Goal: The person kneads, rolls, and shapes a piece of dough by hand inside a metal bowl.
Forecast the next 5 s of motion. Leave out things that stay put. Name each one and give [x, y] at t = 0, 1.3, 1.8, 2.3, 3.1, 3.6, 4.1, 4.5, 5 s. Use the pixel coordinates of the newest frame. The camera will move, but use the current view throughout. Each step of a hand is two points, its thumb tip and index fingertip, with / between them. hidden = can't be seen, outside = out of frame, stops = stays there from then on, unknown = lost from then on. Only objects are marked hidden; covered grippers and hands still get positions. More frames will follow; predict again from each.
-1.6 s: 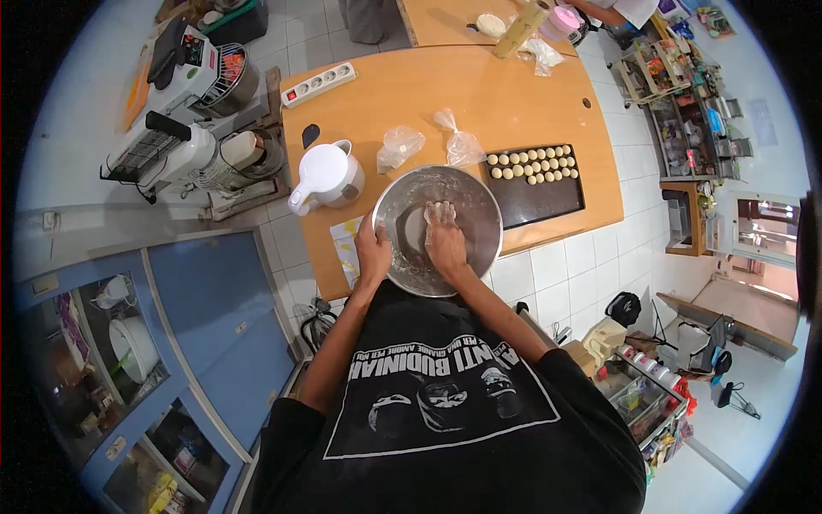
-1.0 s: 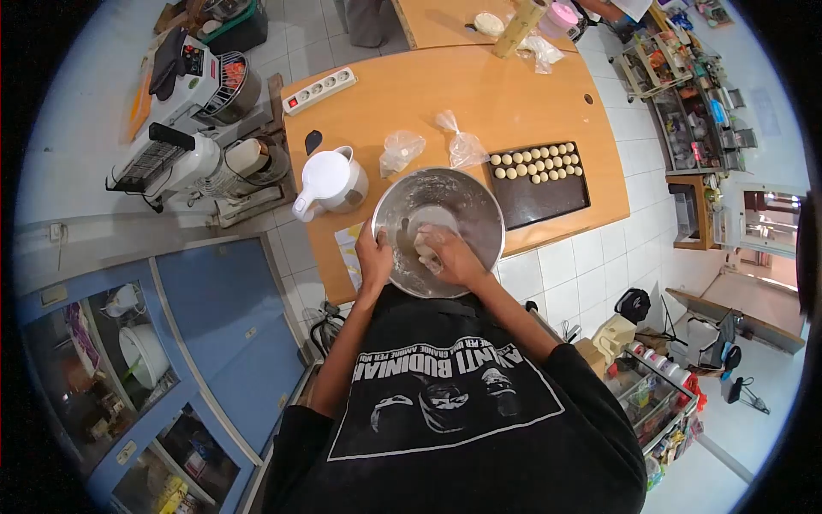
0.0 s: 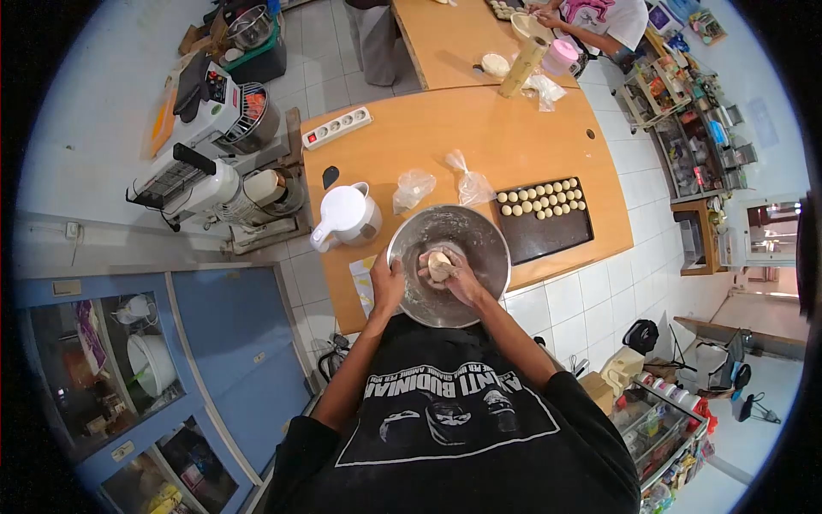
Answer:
lump of pale dough: [439, 266] [424, 264] [439, 267] [427, 260] [417, 270] [445, 272] [433, 272] [436, 277] [440, 273]
left hand: [397, 258]/[394, 245] [403, 239]/[402, 229] [404, 239]/[404, 229] [402, 243]/[400, 230] [403, 246]/[398, 233] [403, 244]/[404, 231] [402, 245]/[401, 232] stops
right hand: [436, 265]/[429, 254] [420, 272]/[422, 247] [435, 244]/[434, 257] [423, 277]/[430, 253] [415, 263]/[419, 258] [442, 240]/[435, 260] [426, 269]/[433, 265] [418, 283]/[427, 274] [463, 240]/[452, 241]

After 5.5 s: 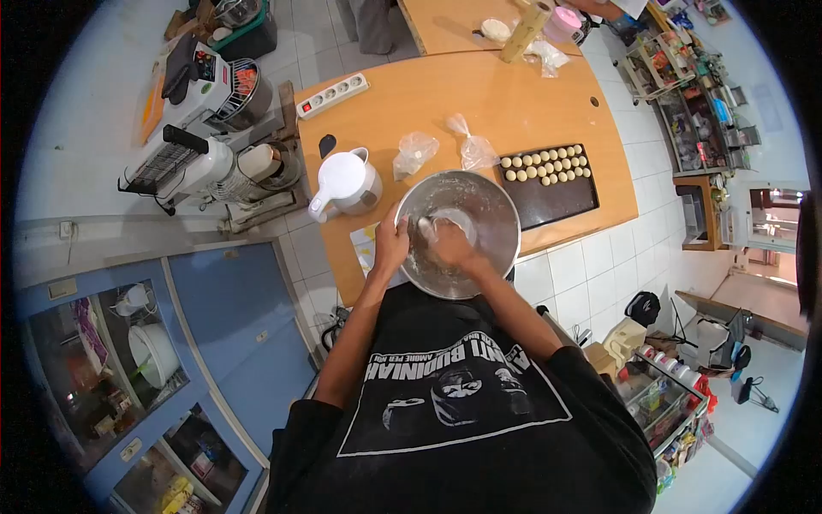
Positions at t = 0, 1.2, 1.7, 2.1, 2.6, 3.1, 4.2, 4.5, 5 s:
right hand: [429, 229]/[435, 222] [447, 244]/[436, 223] [453, 262]/[448, 244] [420, 233]/[425, 227] [424, 238]/[427, 229] [433, 217]/[428, 226] [422, 222]/[429, 225] [420, 219]/[426, 219] [437, 217]/[443, 217]

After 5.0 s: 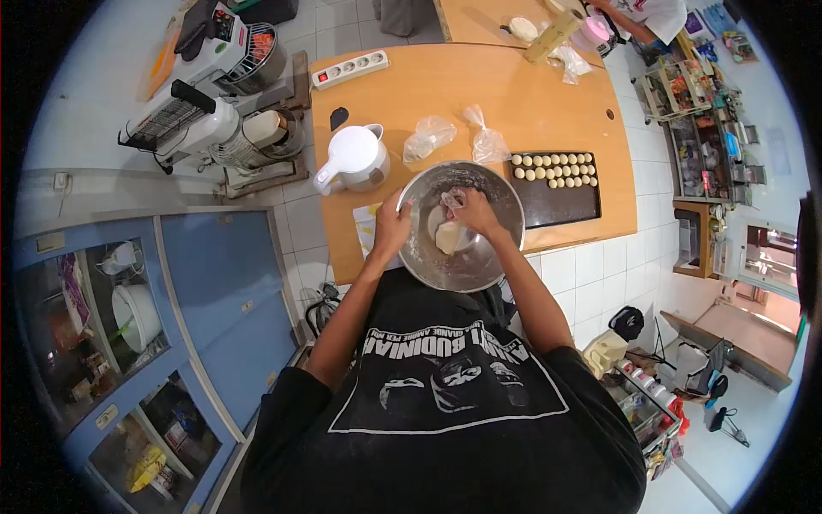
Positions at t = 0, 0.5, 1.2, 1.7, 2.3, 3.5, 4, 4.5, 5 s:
lump of pale dough: [447, 236] [436, 233] [431, 229] [444, 234] [438, 235] [442, 240] [442, 247] [430, 243] [426, 237]
right hand: [445, 204]/[450, 205] [429, 225]/[432, 221] [424, 219]/[429, 215] [436, 221]/[441, 220] [429, 219]/[437, 222] [433, 228]/[437, 227] [430, 226]/[437, 236] [422, 232]/[428, 232] [417, 229]/[424, 224]

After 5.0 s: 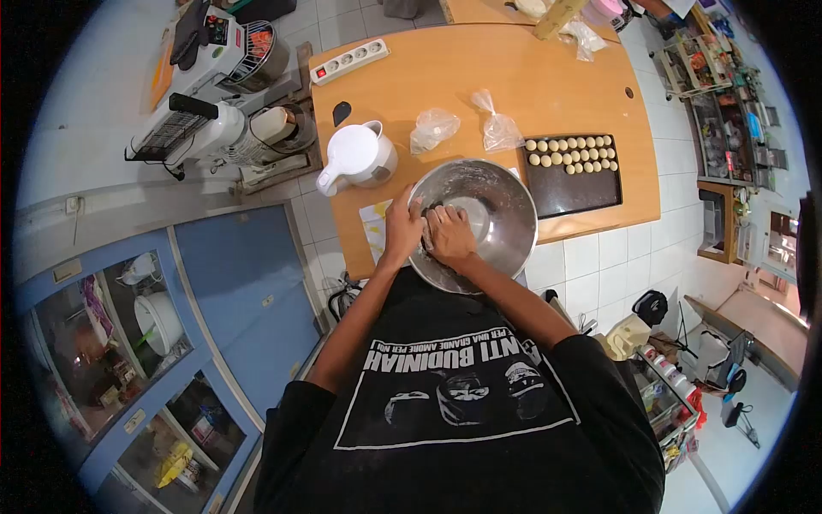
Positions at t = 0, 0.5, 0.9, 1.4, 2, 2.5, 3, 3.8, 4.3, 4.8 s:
lump of pale dough: [434, 235] [455, 238] [465, 240] [450, 226] [462, 232] [457, 248] [443, 247] [450, 238] [448, 246] [449, 239]
left hand: [419, 199]/[417, 185] [420, 197]/[419, 180] [418, 201]/[416, 182] [420, 201]/[417, 182] [415, 202]/[414, 186] [413, 205]/[412, 189] [415, 204]/[416, 188] [410, 202]/[410, 186] [401, 214]/[398, 196] [402, 213]/[399, 197]
right hand: [424, 227]/[431, 222] [449, 227]/[450, 218] [460, 248]/[456, 231] [434, 210]/[447, 214] [455, 188]/[454, 202] [449, 232]/[450, 227] [434, 242]/[438, 234] [456, 188]/[447, 200] [449, 255]/[448, 227] [457, 243]/[451, 222]

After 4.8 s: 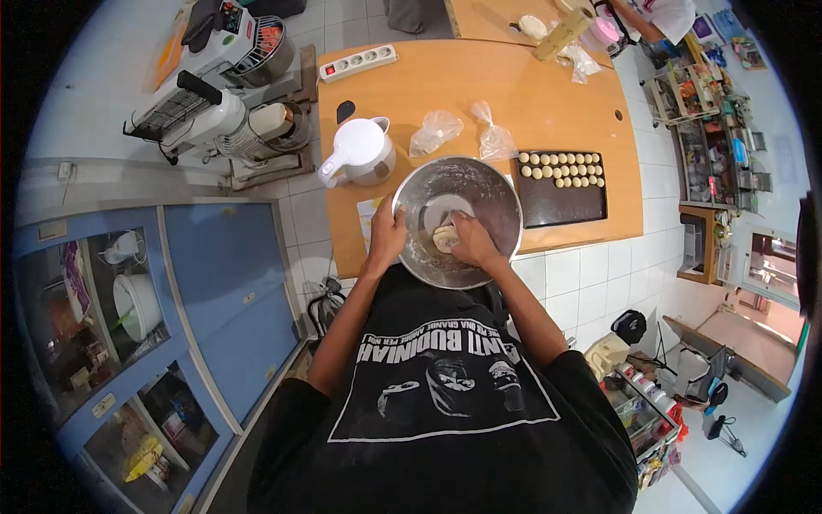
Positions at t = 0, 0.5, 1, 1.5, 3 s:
lump of pale dough: [444, 238] [439, 229] [428, 227] [436, 244] [440, 218]
left hand: [402, 207]/[401, 191] [401, 202]/[398, 188] [403, 201]/[401, 190] [402, 200]/[401, 187] [441, 189]/[449, 203]
right hand: [452, 242]/[447, 221] [444, 233]/[442, 213] [422, 222]/[432, 214] [429, 240]/[434, 238] [475, 202]/[459, 181]

